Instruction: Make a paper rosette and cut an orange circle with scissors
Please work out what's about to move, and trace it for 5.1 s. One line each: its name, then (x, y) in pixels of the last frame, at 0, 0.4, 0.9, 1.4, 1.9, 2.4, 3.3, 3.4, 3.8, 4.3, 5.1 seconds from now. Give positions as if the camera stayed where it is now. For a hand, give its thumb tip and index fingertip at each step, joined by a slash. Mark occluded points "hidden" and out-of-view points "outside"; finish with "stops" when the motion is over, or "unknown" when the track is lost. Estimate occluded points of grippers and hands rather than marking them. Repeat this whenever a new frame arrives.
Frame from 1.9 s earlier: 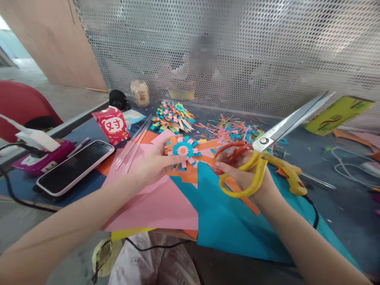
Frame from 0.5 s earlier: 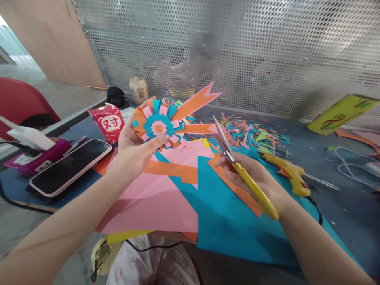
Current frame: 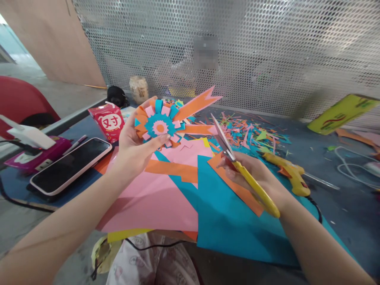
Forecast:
left hand: (175, 135)/(154, 99) (177, 135)/(155, 96) (175, 135)/(157, 105) (175, 135)/(158, 106) (172, 136)/(157, 100) (167, 137)/(156, 100) (168, 137)/(157, 101) stops
right hand: (217, 171)/(222, 169) (216, 173)/(224, 170) (216, 172)/(224, 171) (216, 174)/(224, 171) (217, 176)/(227, 176) (218, 176)/(230, 177) (216, 173)/(226, 177) (216, 173)/(227, 177) stops

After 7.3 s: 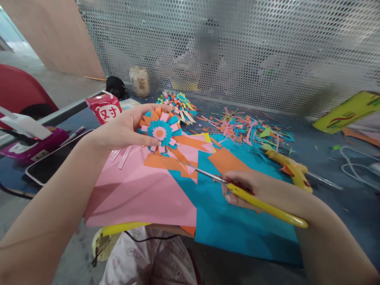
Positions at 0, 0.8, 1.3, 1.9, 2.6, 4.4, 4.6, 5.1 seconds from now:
blue, orange and pink paper rosette: (160, 133) (161, 135) (155, 128) (159, 134) (175, 144) (177, 146) (181, 151) (184, 157)
scissors with red and yellow handles: (237, 190) (235, 192) (242, 180) (230, 163) (230, 169) stops
left hand: (165, 144)/(171, 109) (163, 145)/(175, 113) (157, 138)/(166, 107) (161, 142)/(169, 109) (176, 152)/(184, 118) (179, 155)/(183, 124) (183, 158)/(185, 128) (189, 163)/(194, 136)
right hand: (219, 199)/(228, 196) (222, 203)/(235, 201) (228, 187)/(234, 187) (228, 161)/(231, 160) (199, 169)/(201, 170) (240, 123)/(239, 127) (228, 136)/(221, 132) (192, 155)/(191, 145)

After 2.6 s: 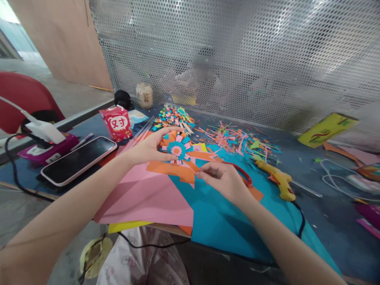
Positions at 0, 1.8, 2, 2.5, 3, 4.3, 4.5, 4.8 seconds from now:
blue, orange and pink paper rosette: (176, 151) (178, 153) (181, 157) (184, 163) (185, 165) (185, 179) (187, 179) (188, 176)
left hand: (177, 158)/(185, 130) (180, 161)/(183, 134) (183, 164)/(185, 138) (188, 167)/(192, 145) (185, 154)/(186, 144) (185, 179)/(191, 148) stops
right hand: (197, 174)/(198, 175) (229, 136)/(229, 139) (220, 146)/(215, 143) (191, 161)/(190, 153) (203, 155)/(196, 150) (193, 173)/(183, 167) (194, 172)/(185, 169) (200, 167)/(192, 165)

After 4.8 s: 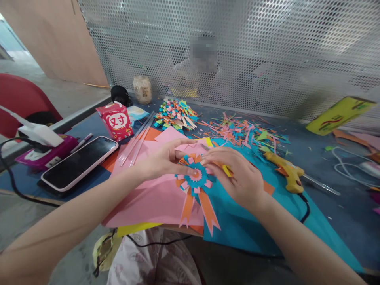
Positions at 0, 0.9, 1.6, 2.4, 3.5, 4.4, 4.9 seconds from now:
blue, orange and pink paper rosette: (196, 175) (196, 170) (198, 169) (203, 177) (202, 171) (197, 153) (199, 159)
left hand: (194, 176)/(198, 143) (192, 171)/(197, 141) (193, 169)/(195, 138) (205, 184)/(206, 136) (194, 168)/(194, 129) (191, 152)/(185, 127) (196, 159)/(188, 131)
right hand: (210, 164)/(201, 163) (215, 159)/(218, 149) (213, 162)/(206, 161) (205, 161)/(204, 149) (228, 138)/(229, 144) (215, 155)/(208, 162) (204, 169)/(211, 173)

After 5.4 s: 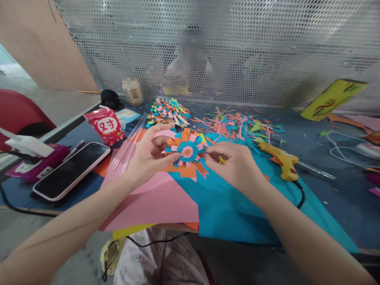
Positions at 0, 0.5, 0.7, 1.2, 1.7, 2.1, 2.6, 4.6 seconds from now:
blue, orange and pink paper rosette: (188, 152) (189, 157) (191, 159) (188, 156) (184, 157) (186, 168) (194, 181) (186, 154)
left hand: (183, 156)/(171, 129) (184, 160)/(176, 134) (185, 160)/(177, 135) (184, 156)/(172, 132) (178, 155)/(170, 134) (182, 166)/(176, 143) (188, 177)/(196, 157) (181, 159)/(178, 142)
right hand: (204, 156)/(206, 164) (219, 133)/(209, 139) (211, 144)/(207, 154) (208, 154)/(211, 164) (204, 159)/(191, 158) (203, 171)/(200, 156) (194, 172)/(201, 176) unknown

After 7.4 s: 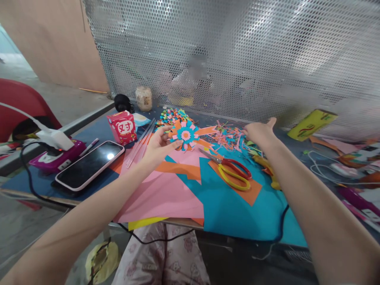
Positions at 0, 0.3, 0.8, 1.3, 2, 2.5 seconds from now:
blue, orange and pink paper rosette: (186, 135) (186, 136) (186, 136) (198, 157) (201, 157) (203, 158)
left hand: (186, 144)/(174, 129) (186, 144)/(175, 129) (186, 144)/(175, 129) (192, 161)/(193, 142) (202, 161)/(196, 157) (205, 165)/(199, 159)
right hand: (246, 133)/(245, 135) (245, 136)/(241, 133) (245, 130)/(241, 126) (202, 164)/(199, 156) (204, 159)/(204, 154) (206, 157)/(205, 150)

